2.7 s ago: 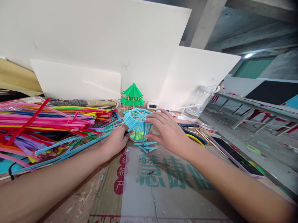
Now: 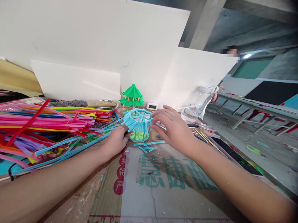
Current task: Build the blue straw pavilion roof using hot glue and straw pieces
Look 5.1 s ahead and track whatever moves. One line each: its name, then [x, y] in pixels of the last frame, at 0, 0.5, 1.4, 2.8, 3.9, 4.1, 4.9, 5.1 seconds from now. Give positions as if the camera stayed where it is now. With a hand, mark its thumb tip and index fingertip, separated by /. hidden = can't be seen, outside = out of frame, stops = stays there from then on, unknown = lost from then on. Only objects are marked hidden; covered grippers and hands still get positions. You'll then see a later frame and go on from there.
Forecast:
right hand: [151, 127]/[150, 124] [146, 136]/[144, 123] [148, 137]/[144, 123] [147, 129]/[150, 137] [145, 131]/[147, 135] [147, 129]/[147, 138] [141, 148]/[142, 150] [142, 148]/[140, 149]

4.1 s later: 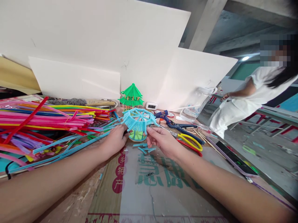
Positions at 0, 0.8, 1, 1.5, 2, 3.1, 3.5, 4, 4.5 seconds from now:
right hand: [147, 128]/[146, 138] [140, 147]/[141, 149] [141, 147]/[139, 148] [141, 145]/[141, 147] [141, 146]/[140, 148] [142, 141]/[139, 132] [142, 141]/[139, 136] [161, 124]/[161, 132] [172, 121]/[173, 124]

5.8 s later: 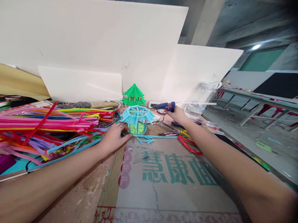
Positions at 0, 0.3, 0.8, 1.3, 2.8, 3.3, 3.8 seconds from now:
dark blue hot glue gun: [166, 107] [183, 96] [169, 118] [164, 123] stops
left hand: [131, 135]/[129, 132] [129, 132]/[127, 129] [128, 129]/[126, 129] stops
right hand: [166, 112]/[167, 110] [174, 102]/[171, 105] [163, 124]/[161, 123] [159, 129]/[155, 126] [156, 131]/[159, 130] unknown

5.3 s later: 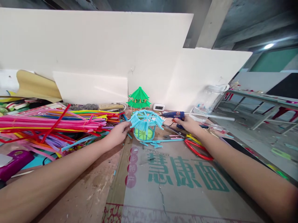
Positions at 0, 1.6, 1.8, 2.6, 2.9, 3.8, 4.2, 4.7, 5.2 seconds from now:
dark blue hot glue gun: [175, 116] [169, 115] stops
short blue straw piece: hidden [157, 145] [158, 147] [151, 127] [149, 128] [147, 127] stops
left hand: [131, 127]/[134, 128] [135, 131]/[135, 129] stops
right hand: [173, 118]/[173, 118] [162, 147]/[162, 148] [165, 148]/[166, 151] [149, 132]/[151, 138] [148, 132]/[150, 139] [148, 128]/[147, 137] [146, 130]/[148, 138] [146, 129]/[146, 136] [148, 131]/[151, 126]

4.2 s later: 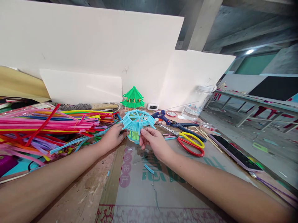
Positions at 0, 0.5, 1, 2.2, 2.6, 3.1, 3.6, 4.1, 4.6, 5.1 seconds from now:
right hand: [140, 129]/[142, 138] [140, 129]/[140, 136] [142, 131]/[145, 125] [141, 134]/[142, 122] [142, 133]/[141, 123] [145, 136]/[144, 128] [138, 148]/[139, 148] [140, 139]/[140, 141] [142, 134]/[144, 146] [142, 133]/[144, 144]

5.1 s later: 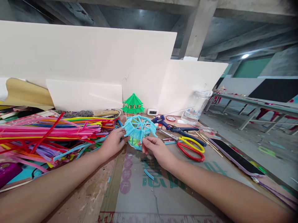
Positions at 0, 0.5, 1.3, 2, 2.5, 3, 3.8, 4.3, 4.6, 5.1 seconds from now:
right hand: [142, 138]/[143, 149] [142, 136]/[146, 148] [138, 147]/[145, 157] [146, 139]/[144, 129] [146, 139]/[145, 130] [145, 141]/[145, 128] [141, 153]/[142, 152] [141, 151]/[141, 150] [141, 153]/[142, 151] [145, 143]/[144, 131]

